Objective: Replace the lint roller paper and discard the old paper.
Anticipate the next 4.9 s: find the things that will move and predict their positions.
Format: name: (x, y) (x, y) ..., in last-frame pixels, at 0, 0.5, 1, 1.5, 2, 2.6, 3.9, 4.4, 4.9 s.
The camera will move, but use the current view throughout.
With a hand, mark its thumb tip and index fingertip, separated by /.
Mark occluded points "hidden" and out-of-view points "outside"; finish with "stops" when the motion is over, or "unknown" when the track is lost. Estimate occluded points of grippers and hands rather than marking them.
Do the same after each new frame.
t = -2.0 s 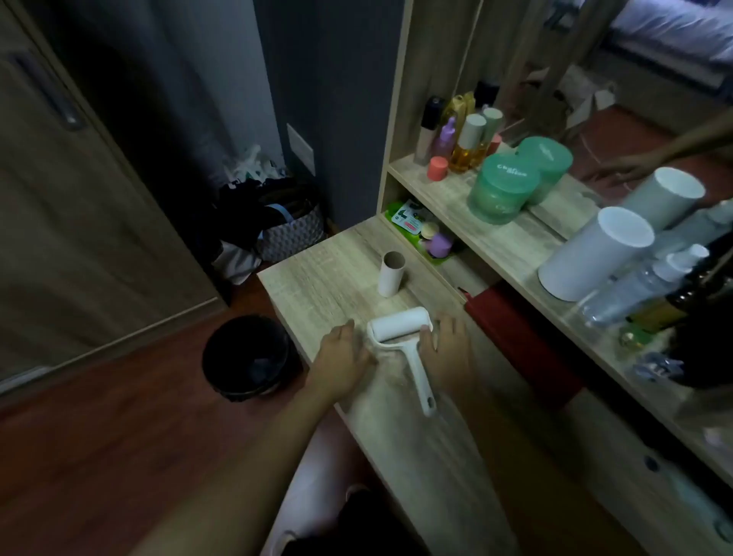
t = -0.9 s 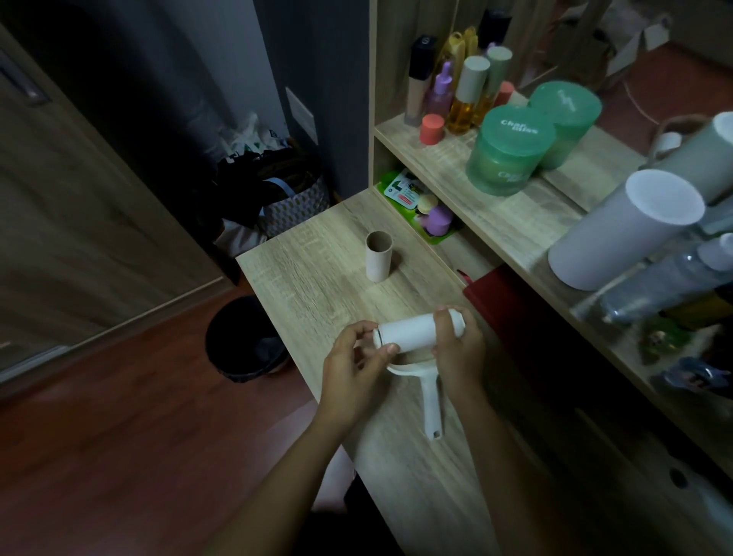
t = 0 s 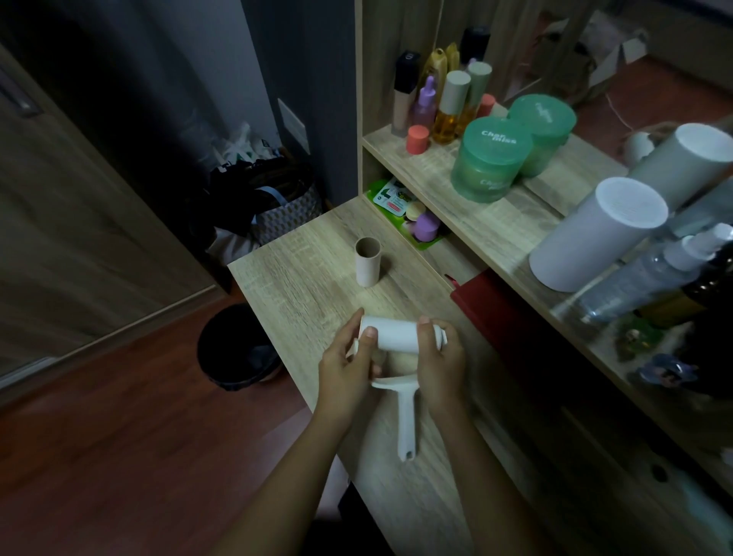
white lint roller handle: (405, 389) (406, 385) (411, 386) (413, 399) (413, 407) stops
white lint paper roll: (400, 335) (390, 335) (389, 339) (360, 343) (359, 333) (358, 331) (377, 318) (410, 302) (374, 289)
round white end cap: (441, 337) (429, 333) (424, 331) (391, 334) (391, 324) (402, 315) hidden (398, 324) (398, 324)
round white end cap: (360, 332) (351, 337) (353, 345) (327, 348) (324, 340) (323, 338) (338, 317) (364, 344) (359, 343)
left hand: (371, 330)/(364, 308) (366, 337)/(354, 323) (364, 341)/(360, 330) (338, 346)/(335, 339) (336, 336)/(331, 329) (333, 334)/(328, 324) (345, 314)/(338, 305) (368, 358)/(363, 314) (302, 319)/(291, 292)
right hand: (420, 321)/(418, 323) (430, 328)/(419, 317) (433, 329)/(420, 316) (431, 343)/(419, 335) (428, 344)/(425, 332) (403, 317)/(406, 308) (395, 306)/(399, 300) (431, 297)/(431, 296) (379, 285)/(379, 284)

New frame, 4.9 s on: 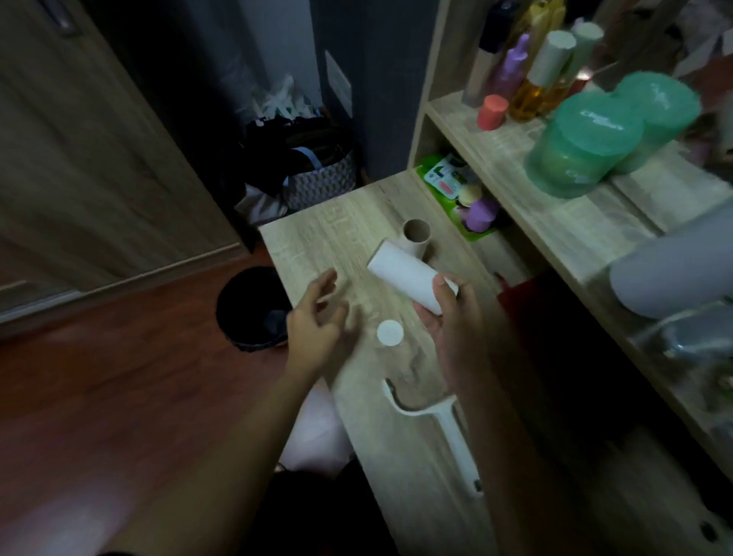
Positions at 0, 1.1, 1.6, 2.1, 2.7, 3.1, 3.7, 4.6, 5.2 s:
white lint paper roll: (411, 276) (278, 307) (271, 321) stops
white lint paper roll: (415, 237) (415, 237) (415, 237) (415, 237) (415, 237) (407, 250) (409, 278) (450, 286) (446, 294)
round white end cap: (434, 319) (434, 319) (434, 319) (434, 319) (434, 319) (437, 315) (450, 289) (482, 313) (483, 311)
round white end cap: (389, 332) (389, 332) (389, 332) (389, 332) (389, 332) (389, 332) (389, 332) (398, 335) (414, 272)
left hand: (335, 300)/(326, 268) (225, 304)/(215, 302) (199, 289)/(186, 285) (170, 226)/(171, 209) (389, 240)/(380, 208) (416, 257)/(403, 256) (380, 258)/(373, 271) (403, 344)/(400, 321) (418, 283)/(416, 259)
right hand: (427, 276)/(427, 276) (258, 299)/(271, 299) (235, 289)/(252, 282) (200, 255)/(226, 230) (428, 319)/(435, 301) (429, 323)/(430, 303) (446, 303)/(456, 276) (469, 325)/(478, 299) (466, 325)/(475, 296)

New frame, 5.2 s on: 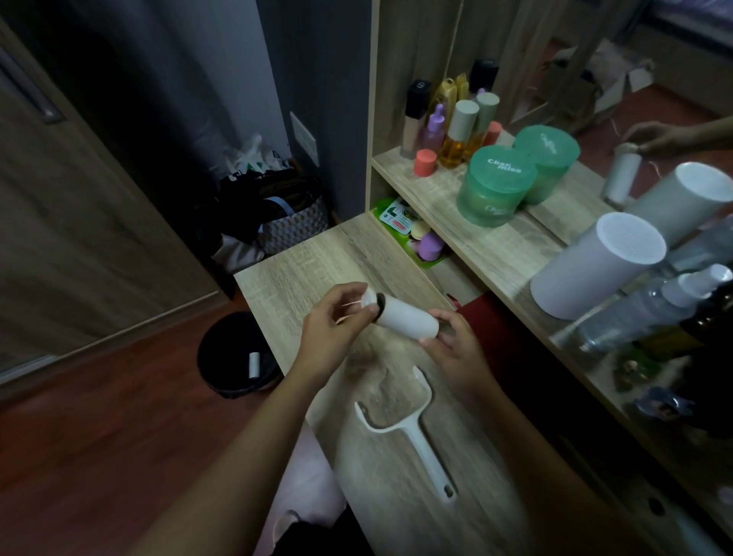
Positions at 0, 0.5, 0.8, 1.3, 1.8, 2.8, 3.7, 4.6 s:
white lint roller handle: (411, 428) (411, 428) (411, 428) (409, 428) (410, 401) (383, 394) (359, 379) (342, 365)
white lint paper roll: (405, 318) (391, 312) (365, 309) (355, 321) (336, 337) (337, 353) (326, 344) (324, 314)
round white end cap: (436, 329) (423, 332) (402, 327) (387, 330) (352, 373) hidden hidden hidden
round white end cap: (369, 300) (359, 296) (324, 298) (315, 319) (311, 310) (333, 322) (321, 322) (329, 291)
left hand: (372, 310)/(369, 289) (360, 308)/(363, 298) (345, 298)/(330, 292) (333, 311)/(331, 309) (324, 321)/(325, 311) (357, 361)/(340, 316) (347, 376)/(328, 327) (317, 338)/(302, 275)
right hand: (423, 343)/(427, 317) (409, 342)/(416, 315) (380, 342)/(391, 307) (412, 385)/(435, 388) (411, 370)/(407, 393) (385, 356)/(389, 381) (370, 340)/(372, 357) (344, 389)/(359, 401)

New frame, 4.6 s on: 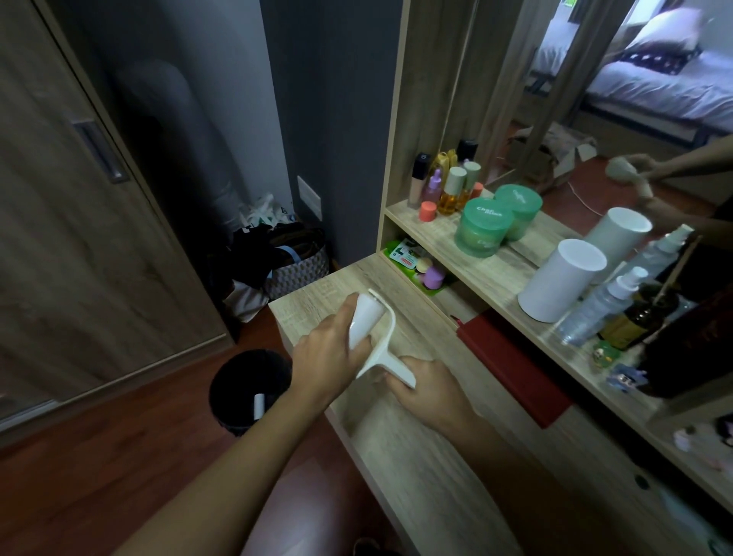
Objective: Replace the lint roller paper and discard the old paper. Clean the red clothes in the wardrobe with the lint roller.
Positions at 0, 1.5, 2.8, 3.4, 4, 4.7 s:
white lint roller handle: (381, 357) (186, 293) (84, 142) outside outside outside
white lint paper roll: (363, 320) (187, 263) (119, 143) outside outside outside
round white end cap: hidden (153, 287) (97, 154) outside outside outside
round white end cap: (372, 297) (217, 240) (137, 131) outside outside outside
wooden sliding wardrobe door: (92, 235) (92, 235) outside outside outside outside
left hand: (366, 330)/(354, 284) (103, 266)/(100, 240) (74, 173)/(74, 180) outside outside outside
right hand: (385, 374)/(395, 385) (208, 306)/(226, 332) (118, 173)/(119, 188) outside outside outside

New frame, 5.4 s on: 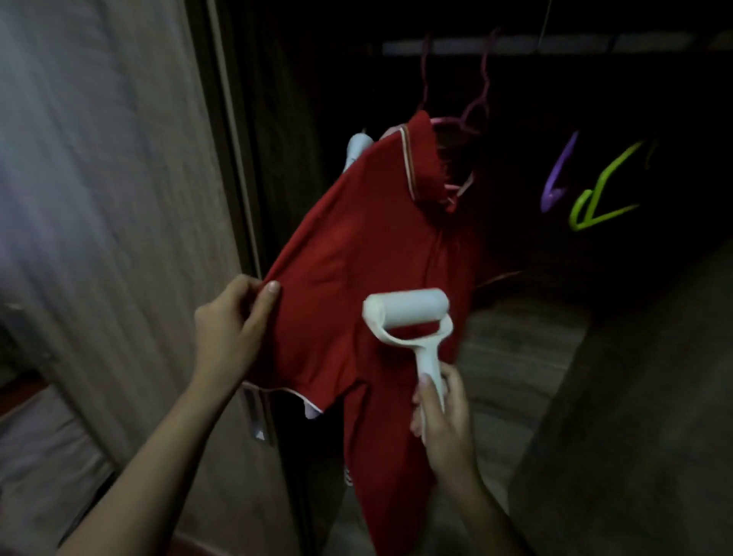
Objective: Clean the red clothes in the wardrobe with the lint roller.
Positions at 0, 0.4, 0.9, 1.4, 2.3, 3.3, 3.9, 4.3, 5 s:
white lint roller handle: (426, 349) (343, 293) (370, 248) (353, 262) (359, 387) (365, 382) (331, 363) (436, 247) (444, 259)
white lint paper roll: (408, 307) (321, 254) (349, 210) (333, 230) (346, 367) (349, 363) (307, 336) (424, 221) (429, 241)
round white end cap: (373, 311) (288, 258) (329, 208) (312, 232) (333, 371) (333, 370) (286, 347) (417, 215) (424, 237)
round white end cap: (444, 303) (357, 249) hidden hidden hidden hidden (329, 325) hidden hidden
red polo shirt on a hanger: (384, 310) (404, 288) (359, 271) (357, 277) (359, 265) (355, 258) (361, 268) (353, 274) (345, 271)
left hand: (269, 282)/(266, 297) (250, 258)/(246, 285) (227, 236)/(223, 271) (232, 246)/(228, 280) stops
right hand: (417, 367)/(410, 363) (333, 334)/(326, 323) (375, 269)/(362, 276) (363, 272)/(355, 287) (361, 395)/(360, 407) (373, 392)/(369, 397) (338, 378)/(327, 391) (441, 266)/(429, 272) (437, 277)/(432, 302)

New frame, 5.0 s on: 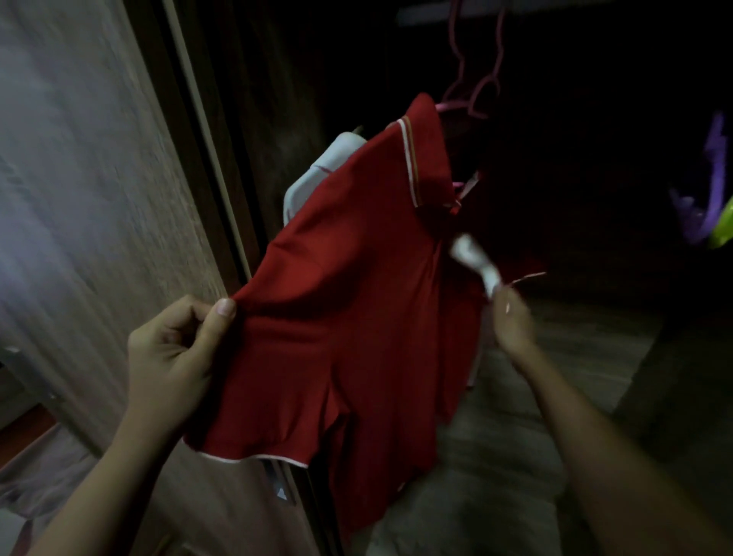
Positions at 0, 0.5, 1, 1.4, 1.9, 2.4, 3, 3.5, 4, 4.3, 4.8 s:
white lint roller handle: (488, 273) (498, 267) (439, 405) (430, 348) (423, 257) (391, 263) (414, 325) (413, 450) (553, 469) outside hidden
white lint paper roll: (468, 251) (479, 247) (423, 389) (404, 328) (385, 222) (356, 222) (387, 289) (396, 428) (525, 425) outside hidden
round white end cap: (462, 246) (472, 244) (416, 392) (386, 332) (361, 222) (338, 216) (361, 294) (374, 432) (490, 427) outside hidden
round white end cap: hidden hidden hidden hidden hidden hidden (421, 285) (420, 423) (566, 424) outside hidden
red polo shirt on a hanger: (372, 304) (382, 306) (381, 302) (391, 302) (389, 303) (396, 302) (394, 305) (408, 287) (461, 311) (461, 311) hidden
left hand: (225, 303)/(224, 336) (227, 300)/(229, 333) (226, 299)/(226, 331) (224, 301)/(224, 334) (225, 303)/(225, 338) (227, 301)/(223, 338) (226, 299)/(222, 337) (277, 349)/(264, 371) (468, 494)/(444, 500) outside unknown
right hand: (483, 297)/(474, 322) (508, 280)/(493, 290) (495, 359)/(489, 366) (433, 374)/(429, 385) (431, 282)/(423, 303) (406, 281)/(391, 300) (420, 345)/(413, 345) (411, 459)/(419, 467) (565, 504)/(562, 509) outside unknown

